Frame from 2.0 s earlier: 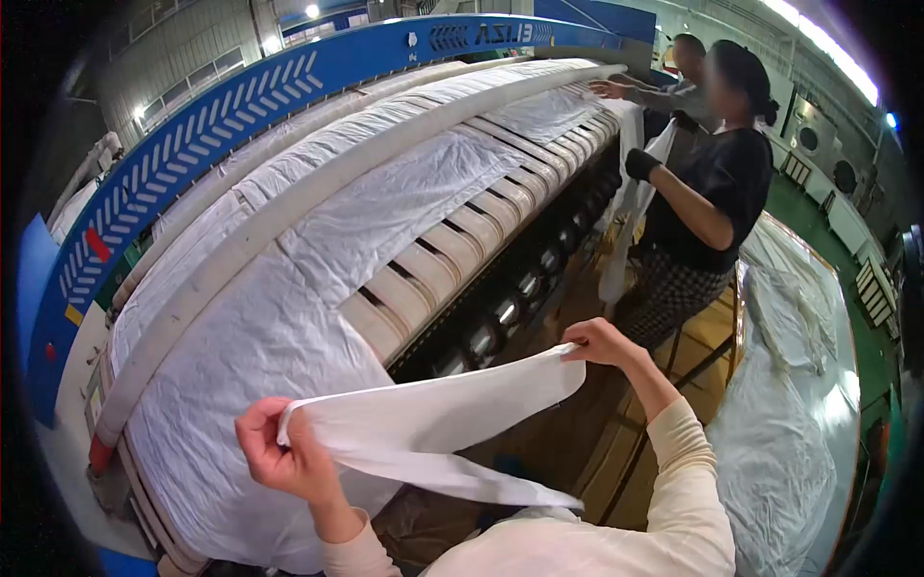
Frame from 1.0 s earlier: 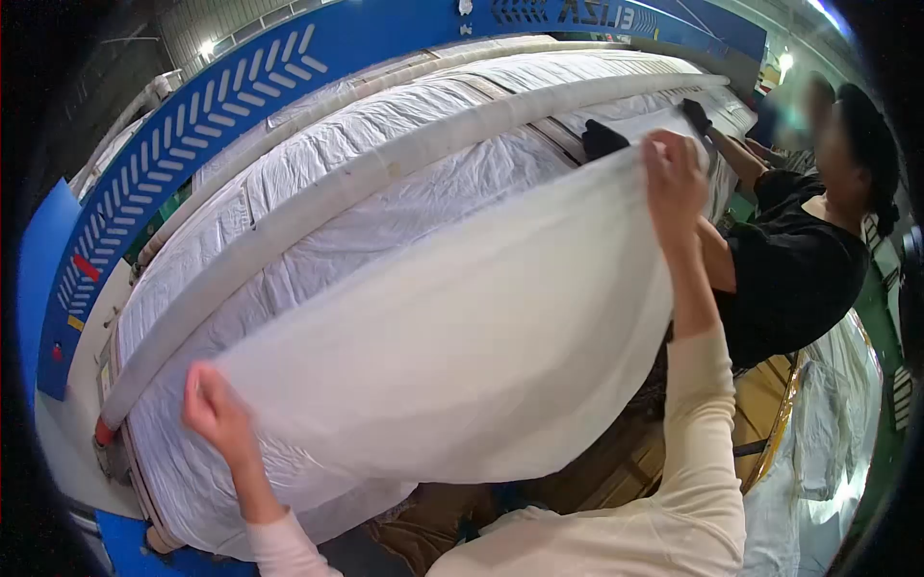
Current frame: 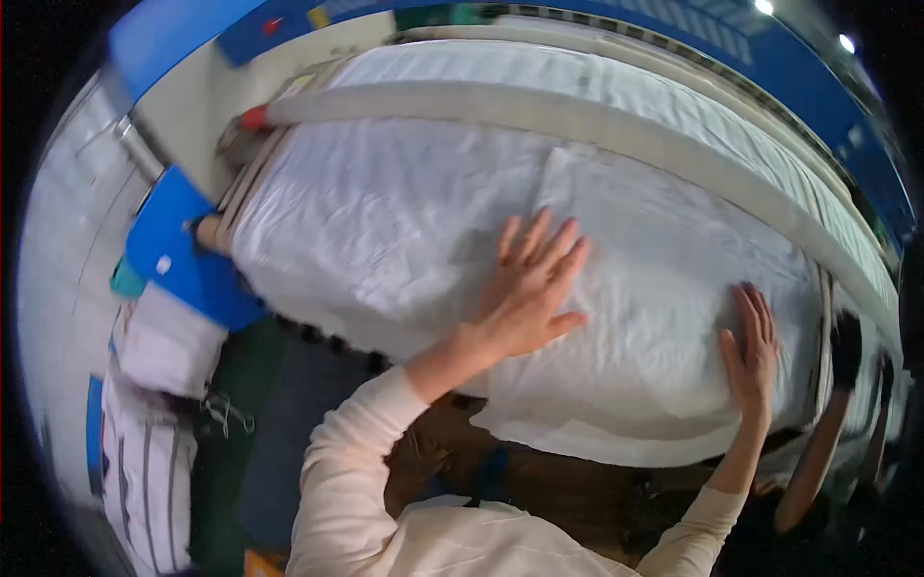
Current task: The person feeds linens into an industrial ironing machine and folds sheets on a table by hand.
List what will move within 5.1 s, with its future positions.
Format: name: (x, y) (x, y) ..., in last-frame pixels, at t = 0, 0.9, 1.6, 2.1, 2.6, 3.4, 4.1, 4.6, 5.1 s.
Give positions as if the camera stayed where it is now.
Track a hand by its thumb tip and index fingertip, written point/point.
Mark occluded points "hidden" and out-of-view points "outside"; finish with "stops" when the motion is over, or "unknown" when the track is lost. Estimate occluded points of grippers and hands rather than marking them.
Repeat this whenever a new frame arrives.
white pillowcase: (650, 310) (671, 347) stops
left hand: (584, 319)/(593, 250) outside outside outside outside outside outside outside outside
right hand: (727, 330)/(746, 293) (379, 555)/(376, 552) outside outside outside outside outside outside outside

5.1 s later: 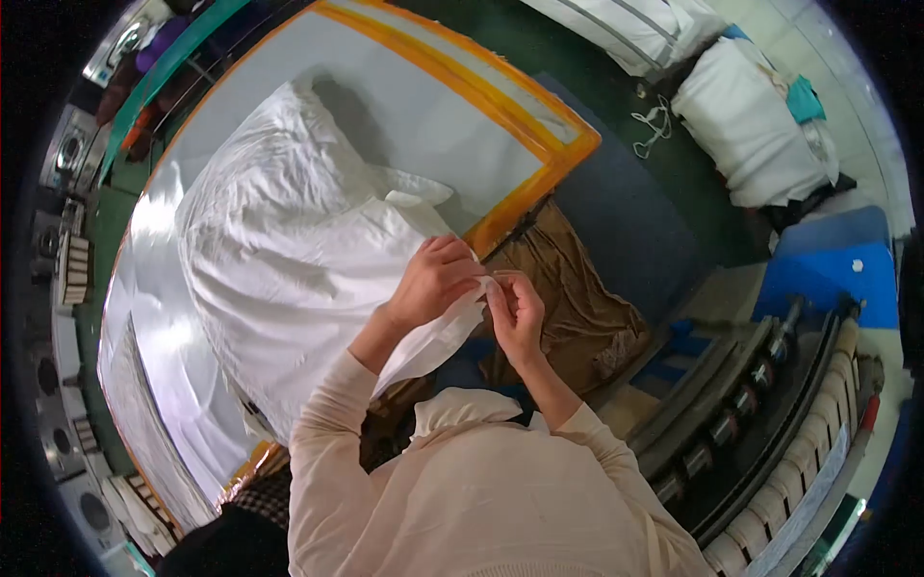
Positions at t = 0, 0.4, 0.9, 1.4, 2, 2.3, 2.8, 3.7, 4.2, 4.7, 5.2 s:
white pillowcase: (318, 274) (384, 257) (693, 270) (701, 401) (751, 462) (733, 483) (746, 478) (741, 464) stops
white pillowcase: hidden hidden hidden hidden hidden hidden hidden (625, 289) (625, 289) (514, 300) (404, 273)
left hand: (475, 285)/(483, 270) (542, 179)/(536, 157) unknown
right hand: (492, 285)/(490, 285) (394, 326)/(404, 305) (670, 381)/(688, 388) (667, 542)/(678, 544) outside outside outside (706, 453)/(699, 448) (658, 427)/(650, 424) (626, 391)/(618, 388) (586, 366)/(580, 365)

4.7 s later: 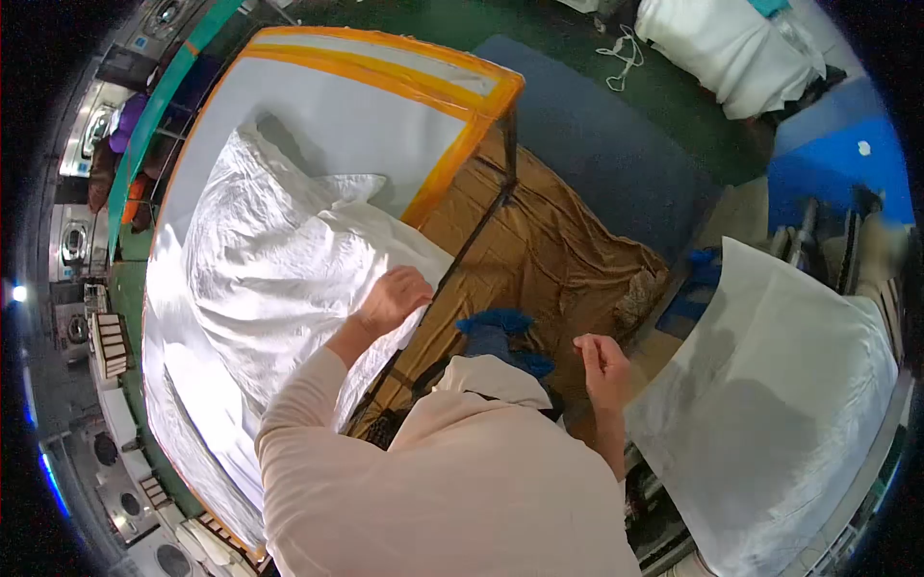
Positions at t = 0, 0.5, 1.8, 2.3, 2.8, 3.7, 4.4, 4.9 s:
white pillowcase: (296, 274) (279, 272) (707, 520) outside outside outside (617, 560) (617, 560)
left hand: (430, 299)/(426, 295) (387, 271)/(391, 252) (876, 299)/(881, 289) outside/(784, 572) outside outside (650, 494)/(658, 486) (447, 308)/(451, 299)
right hand: (589, 342)/(582, 340) (527, 320)/(525, 320) (567, 573)/outside outside outside outside outside (565, 471)/(565, 464)

